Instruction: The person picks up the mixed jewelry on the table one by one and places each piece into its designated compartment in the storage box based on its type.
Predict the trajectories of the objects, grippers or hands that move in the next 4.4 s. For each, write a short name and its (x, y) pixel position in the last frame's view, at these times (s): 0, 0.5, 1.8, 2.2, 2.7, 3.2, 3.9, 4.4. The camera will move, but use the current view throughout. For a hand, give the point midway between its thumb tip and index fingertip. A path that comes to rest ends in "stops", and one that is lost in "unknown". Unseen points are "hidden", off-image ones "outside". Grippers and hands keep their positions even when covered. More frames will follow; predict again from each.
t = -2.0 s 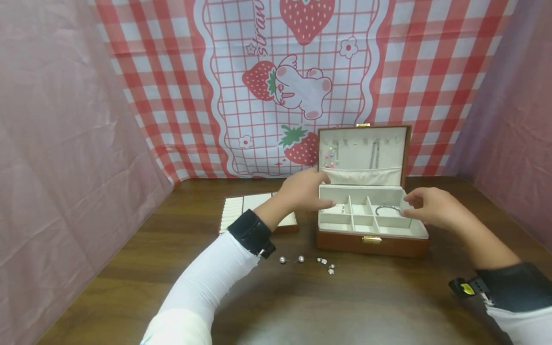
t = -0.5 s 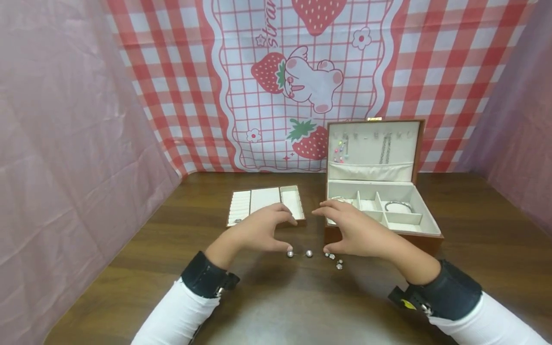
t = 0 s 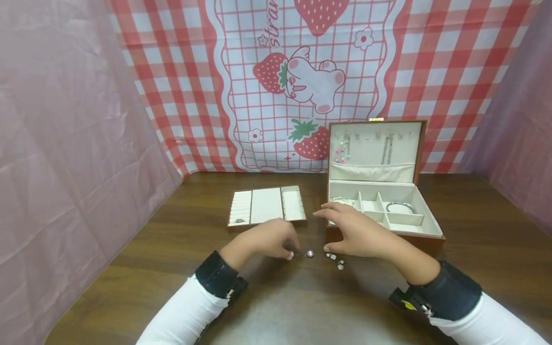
left hand: (299, 253) (298, 252) (259, 213) (258, 213) (257, 214) (257, 215) stops
right hand: (324, 229) (324, 230) (301, 221) (305, 221) (307, 226) (307, 224) (301, 225) (299, 220)

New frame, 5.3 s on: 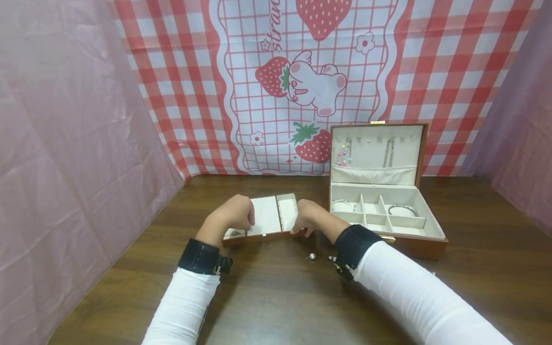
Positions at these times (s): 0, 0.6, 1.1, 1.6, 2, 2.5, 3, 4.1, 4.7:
round pearl earring: (312, 256) (312, 256) (312, 256) (312, 256) (312, 257) (293, 243) (273, 228) (251, 221) (251, 220)
left hand: (254, 225) (256, 227) (258, 227) (302, 246) (318, 258) (310, 251) (282, 230) (258, 222) (257, 219)

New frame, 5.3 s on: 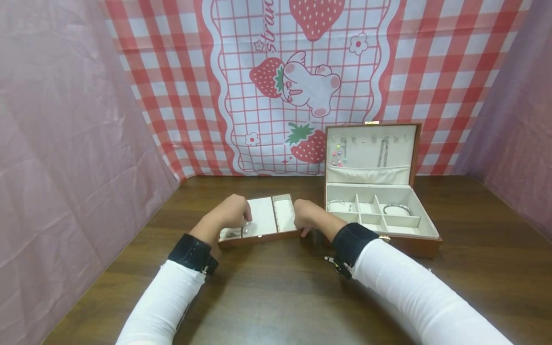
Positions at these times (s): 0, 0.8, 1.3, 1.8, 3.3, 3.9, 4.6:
small white flower earring: (329, 259) (329, 259) hidden hidden (257, 215) (252, 222) (254, 222)
left hand: (252, 221) (302, 244) (329, 263) (325, 262) (265, 215) (259, 222) (260, 221)

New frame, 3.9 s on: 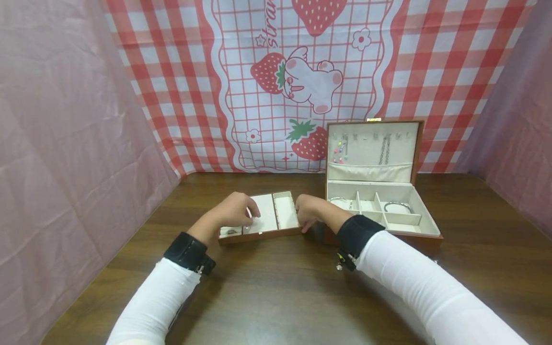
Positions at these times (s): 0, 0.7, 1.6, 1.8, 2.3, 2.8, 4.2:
small white flower earring: (253, 219) (255, 219) (253, 217) (255, 216) (260, 215) (265, 213) (260, 222)
left hand: (260, 219) (260, 219) (261, 215) (259, 215) (265, 213) (272, 213) (264, 219)

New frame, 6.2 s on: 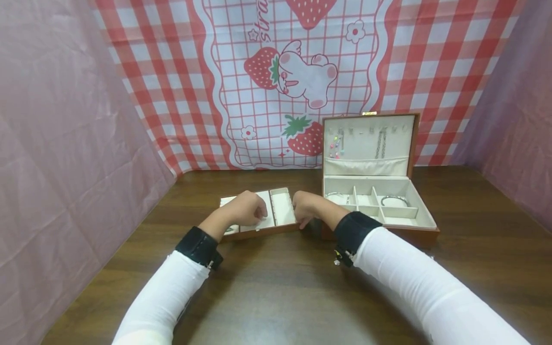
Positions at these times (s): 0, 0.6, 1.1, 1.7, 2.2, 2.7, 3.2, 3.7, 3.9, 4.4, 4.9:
small white flower earring: (336, 262) (336, 262) (336, 262) (337, 260) (343, 257) (325, 254) (306, 250) (271, 224) (262, 215) (257, 215) hidden
left hand: (266, 218) (270, 216) (305, 243) (342, 256) (346, 257) (340, 257) (313, 245) (276, 219) (269, 212) (263, 212) (275, 207)

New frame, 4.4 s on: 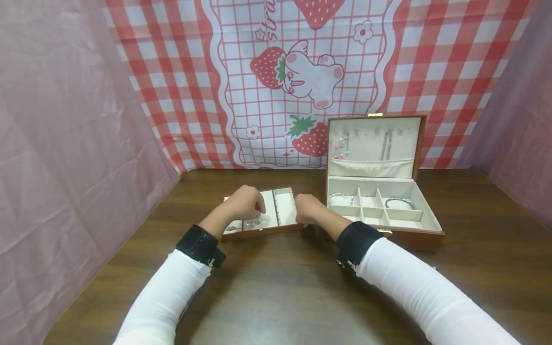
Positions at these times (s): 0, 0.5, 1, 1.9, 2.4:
left hand: (267, 211) (279, 206) (272, 213) (260, 217) (262, 220)

